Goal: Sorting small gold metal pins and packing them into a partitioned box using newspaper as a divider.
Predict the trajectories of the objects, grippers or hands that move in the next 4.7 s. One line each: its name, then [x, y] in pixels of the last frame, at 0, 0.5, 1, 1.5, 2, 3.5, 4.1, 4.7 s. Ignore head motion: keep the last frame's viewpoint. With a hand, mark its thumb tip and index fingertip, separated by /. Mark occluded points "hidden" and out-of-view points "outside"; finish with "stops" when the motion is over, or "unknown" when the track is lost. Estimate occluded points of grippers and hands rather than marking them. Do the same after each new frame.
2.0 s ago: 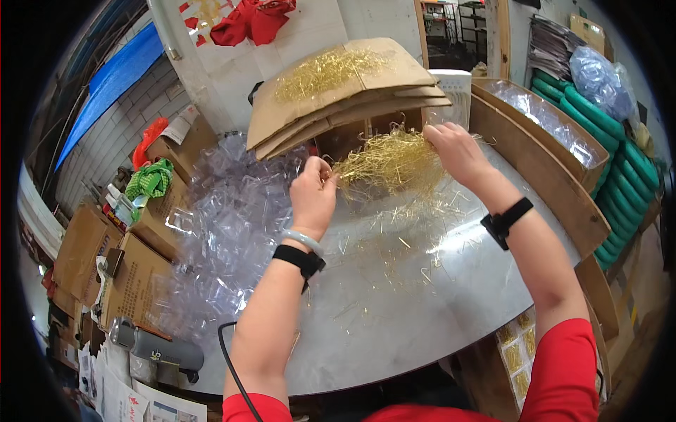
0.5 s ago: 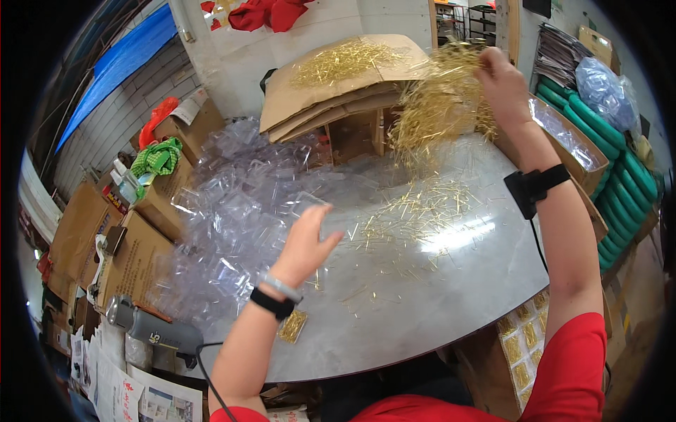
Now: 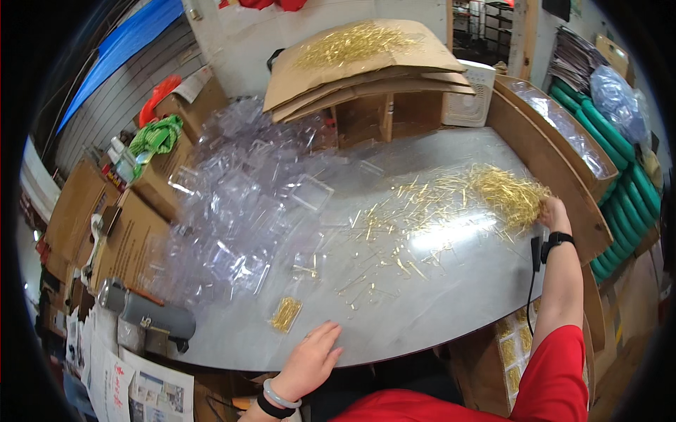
small bunch of gold pins: [382, 222] [382, 222] [388, 260] [376, 290] [379, 294] [371, 315] [389, 323] [384, 331]
left hand: [340, 352]/[338, 330] [366, 354]/[342, 323] [373, 349]/[350, 319] [385, 351]/[365, 321] [379, 339]/[365, 310] [377, 346]/[362, 310] [385, 345]/[378, 312] [384, 339]/[370, 311]
right hand: [541, 198]/[540, 198] [428, 236]/[425, 214] [394, 293]/[396, 254] [399, 327]/[386, 305] [398, 326]/[389, 304] [403, 329]/[392, 312] [398, 314]/[400, 297] [395, 310]/[391, 299]

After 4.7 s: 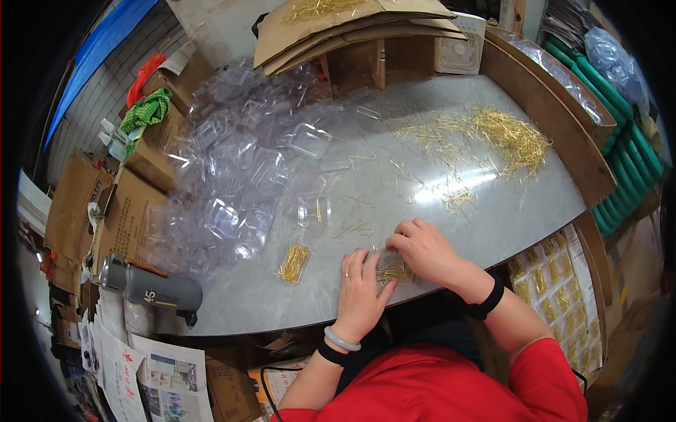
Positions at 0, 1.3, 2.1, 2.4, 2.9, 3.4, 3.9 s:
small bunch of gold pins: [393, 272] [384, 268] [383, 265] [385, 271] [387, 280] [375, 284] [384, 276]
left hand: [393, 284]/[376, 254] [377, 279]/[371, 247] [374, 288]/[364, 246] [381, 294]/[371, 250] [381, 290]/[378, 258] [364, 294]/[358, 276] [376, 293]/[372, 256]
right hand: [401, 251]/[396, 241] [381, 276]/[380, 253] [384, 278]/[386, 237] [396, 295]/[389, 246] [388, 289]/[386, 255] [392, 290]/[383, 270] [396, 289]/[391, 263]

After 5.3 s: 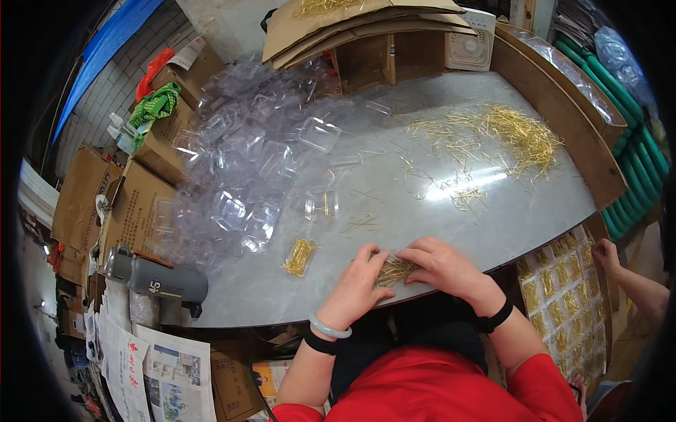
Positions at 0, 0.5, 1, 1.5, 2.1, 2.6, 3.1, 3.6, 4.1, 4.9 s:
newspaper sheet: [124, 364] [124, 364] [124, 364] [124, 364] [124, 364] [124, 364] [131, 365] [154, 384] [157, 372] [159, 394]
left hand: [391, 292]/[387, 252] [384, 282]/[385, 259] [369, 284]/[358, 274] [377, 279]/[364, 278] [314, 317]/[313, 312] [173, 363]/[167, 356] [141, 389]/[141, 376] [232, 356]/[219, 349] [279, 372]/[263, 351] outside/[178, 421]
right hand: [411, 282]/[398, 254] [401, 287]/[398, 259] [439, 321]/[442, 305] [508, 373]/[512, 364] [494, 329]/[491, 325] [470, 309]/[466, 299] [429, 305]/[421, 297] outside [235, 409]/[207, 409] outside

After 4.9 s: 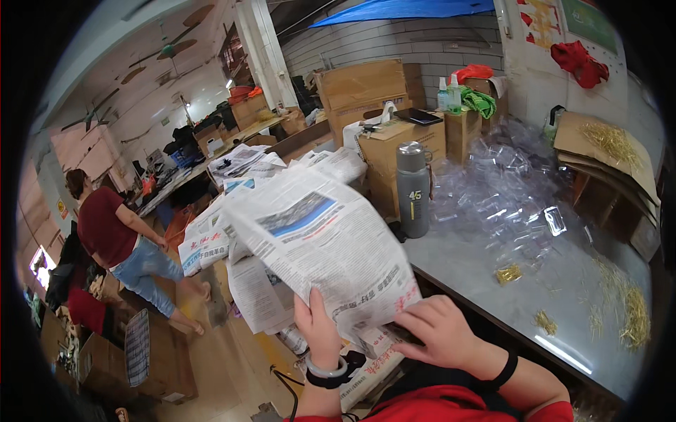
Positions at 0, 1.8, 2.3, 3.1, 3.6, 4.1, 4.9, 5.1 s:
newspaper sheet: [322, 243] hidden hidden hidden hidden hidden outside outside

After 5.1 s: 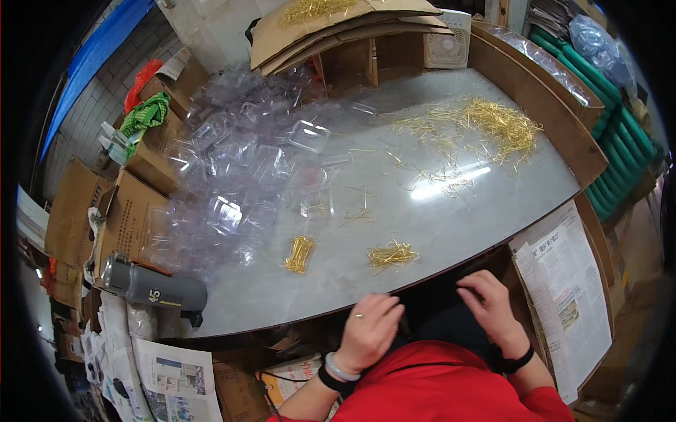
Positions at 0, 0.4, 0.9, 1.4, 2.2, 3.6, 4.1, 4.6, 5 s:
small bunch of gold pins: [392, 254] [384, 259] [385, 262] [386, 265] [353, 255] [351, 246] stops
loose scatter of gold pins: [456, 186] [456, 186] [456, 186] [456, 186] [431, 208] [422, 220] [433, 221] stops
left hand: [395, 320]/[400, 306] [385, 289]/[371, 252] [384, 274]/[383, 247] [378, 281]/[382, 256] [398, 281]/[390, 259] [405, 260]/[391, 232] [415, 275]/[417, 261] [413, 275]/[418, 256] [418, 266]/[416, 250]
right hand: [461, 292]/[462, 284] [402, 275]/[393, 248] [391, 248]/[382, 223] [397, 242]/[378, 229] [426, 242]/[422, 220] [432, 246]/[433, 228] [522, 314]/[526, 301] [528, 318]/[538, 309] [520, 326]/[535, 315]

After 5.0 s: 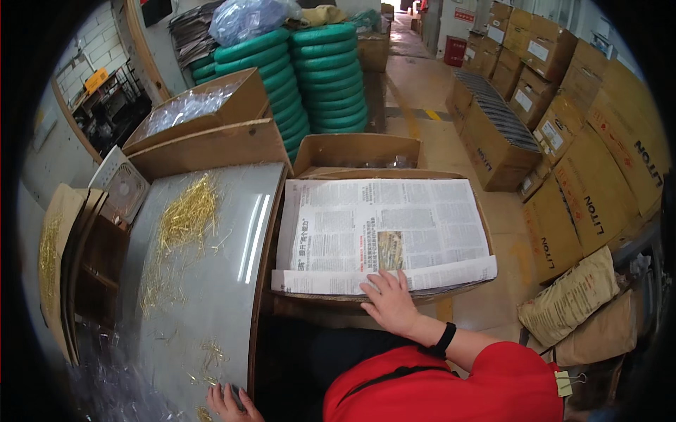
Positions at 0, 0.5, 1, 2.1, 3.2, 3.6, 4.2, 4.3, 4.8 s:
left hand: [241, 391]/[227, 385] [255, 391]/[220, 373] [253, 389]/[222, 368] [246, 378]/[224, 363] outside outside outside outside outside
right hand: [365, 307]/[364, 285] [374, 310]/[369, 279] [373, 300]/[359, 280] [371, 340]/[351, 344] [334, 329]/[329, 324] [388, 321]/[390, 321] [430, 332]/[432, 332] [433, 331]/[434, 332] [430, 326]/[425, 323]

